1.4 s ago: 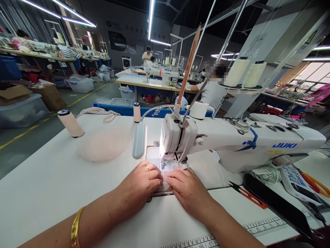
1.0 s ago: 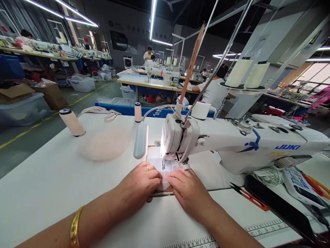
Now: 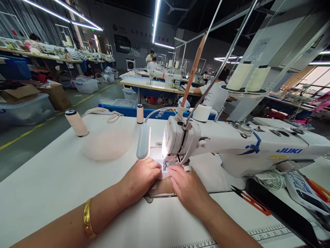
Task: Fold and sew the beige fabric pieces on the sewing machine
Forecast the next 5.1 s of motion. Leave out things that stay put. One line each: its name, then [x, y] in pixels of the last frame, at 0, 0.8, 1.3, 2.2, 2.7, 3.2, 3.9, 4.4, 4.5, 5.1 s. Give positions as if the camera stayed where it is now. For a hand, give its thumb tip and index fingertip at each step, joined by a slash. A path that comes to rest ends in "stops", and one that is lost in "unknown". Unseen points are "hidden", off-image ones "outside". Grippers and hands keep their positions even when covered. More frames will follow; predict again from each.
sheer beige fabric piece: [164, 171] [161, 179] [165, 183] [165, 179] [164, 174] [163, 167] [148, 177] [130, 206] [135, 206] [141, 203]
left hand: [157, 170]/[159, 178] [163, 184]/[153, 182] [161, 187]/[161, 193] [159, 193]/[167, 200] [154, 184]/[164, 190] [158, 171]/[164, 173] [147, 169]/[151, 172] unknown
right hand: [177, 178]/[168, 176] [171, 185]/[162, 178] [173, 188]/[171, 194] [177, 193]/[167, 194] [176, 185]/[167, 187] [176, 178]/[165, 171] [160, 188]/[152, 183] [158, 198]/[147, 203] [161, 197]/[152, 201] [161, 185]/[165, 189]

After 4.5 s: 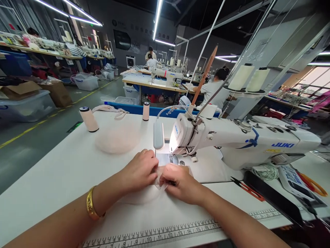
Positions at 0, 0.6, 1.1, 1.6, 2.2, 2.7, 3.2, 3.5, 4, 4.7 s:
sheer beige fabric piece: [148, 191] [154, 188] [160, 187] [162, 190] [161, 192] stops
left hand: [152, 171]/[151, 173] [168, 170]/[162, 169] [170, 169]/[159, 174] [171, 173]/[164, 174] [172, 174]/[167, 174] [174, 174]/[169, 172] [172, 176]/[166, 175] [173, 173]/[166, 174] [174, 173]/[169, 171] [175, 174]/[169, 170]
right hand: [170, 184]/[163, 187] [170, 174]/[174, 177] [171, 168]/[172, 171] [174, 169]/[176, 175] [174, 170]/[177, 176] [173, 171]/[175, 176] [173, 173]/[177, 177] [172, 169]/[172, 171] [173, 169]/[175, 173] [173, 169]/[174, 174]

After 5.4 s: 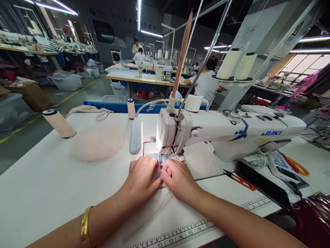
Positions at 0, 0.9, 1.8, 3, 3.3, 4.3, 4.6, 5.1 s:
sheer beige fabric piece: [154, 201] [159, 184] [158, 176] [159, 176] [159, 172] [159, 165] [159, 163] [151, 172]
left hand: [158, 174]/[155, 176] [156, 171]/[164, 172] [154, 179]/[153, 186] [151, 179]/[158, 186] [151, 175]/[158, 182] [154, 167]/[159, 173] [155, 168]/[160, 170] [144, 160]/[150, 163]
right hand: [167, 171]/[168, 176] [170, 168]/[163, 170] [168, 172]/[162, 177] [174, 178]/[164, 182] [175, 175]/[163, 178] [176, 170]/[165, 172] [174, 171]/[162, 170] [174, 176]/[163, 178]

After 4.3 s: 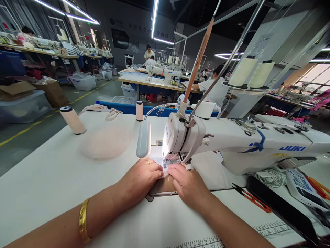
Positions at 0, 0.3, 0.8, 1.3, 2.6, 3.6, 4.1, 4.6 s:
sheer beige fabric piece: [163, 169] [163, 168] [155, 176] [159, 179] [166, 173] [164, 165] [158, 161] [108, 143]
left hand: [158, 172]/[163, 179] [160, 173]/[164, 176] [149, 163]/[155, 167] [150, 172]/[161, 175] [155, 179]/[165, 184] [157, 167]/[161, 174] [163, 152]/[160, 154] [142, 145]/[141, 146]
right hand: [180, 178]/[169, 178] [179, 178]/[166, 175] [178, 183]/[167, 184] [176, 189]/[168, 193] [180, 184]/[168, 186] [181, 178]/[170, 178] [178, 175]/[166, 169] [171, 192]/[154, 193]

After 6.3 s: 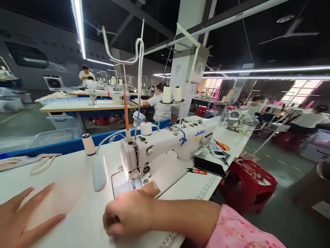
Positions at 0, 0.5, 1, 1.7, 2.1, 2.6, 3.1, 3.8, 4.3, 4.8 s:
sheer beige fabric piece: [165, 169] [169, 168] [165, 188] [153, 222] [139, 234] [134, 237] [127, 240] [139, 231] [134, 234] [135, 235]
right hand: [109, 234]/[111, 223] [177, 165]/[176, 167] [174, 179]/[173, 181] [168, 222]/[166, 206] [145, 215]/[149, 218] unknown

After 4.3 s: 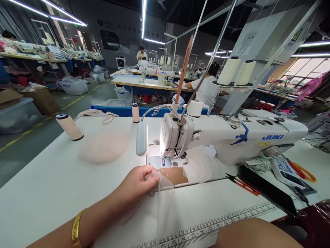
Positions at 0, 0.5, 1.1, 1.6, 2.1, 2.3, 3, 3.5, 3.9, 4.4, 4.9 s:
sheer beige fabric piece: [159, 203] [160, 204] [161, 204] [164, 204] [164, 207] [164, 207] [163, 208] [163, 207] [165, 208] [163, 204] [164, 194]
left hand: [161, 178]/[153, 185] [161, 176]/[154, 186] [162, 177]/[153, 188] [162, 178]/[157, 183] [161, 182]/[158, 184] [161, 183]/[157, 185] [161, 184]/[155, 187] [164, 182]/[164, 181] [163, 178]/[155, 189] [158, 177]/[162, 185] [160, 174]/[167, 175]
right hand: outside [167, 181]/[164, 180] [162, 176]/[163, 180] [163, 177]/[165, 182] [165, 180]/[166, 185] [165, 181]/[166, 186] [164, 181]/[166, 186] [164, 179]/[164, 185] [166, 177]/[169, 183] [167, 171]/[167, 172] [175, 170]/[165, 172]

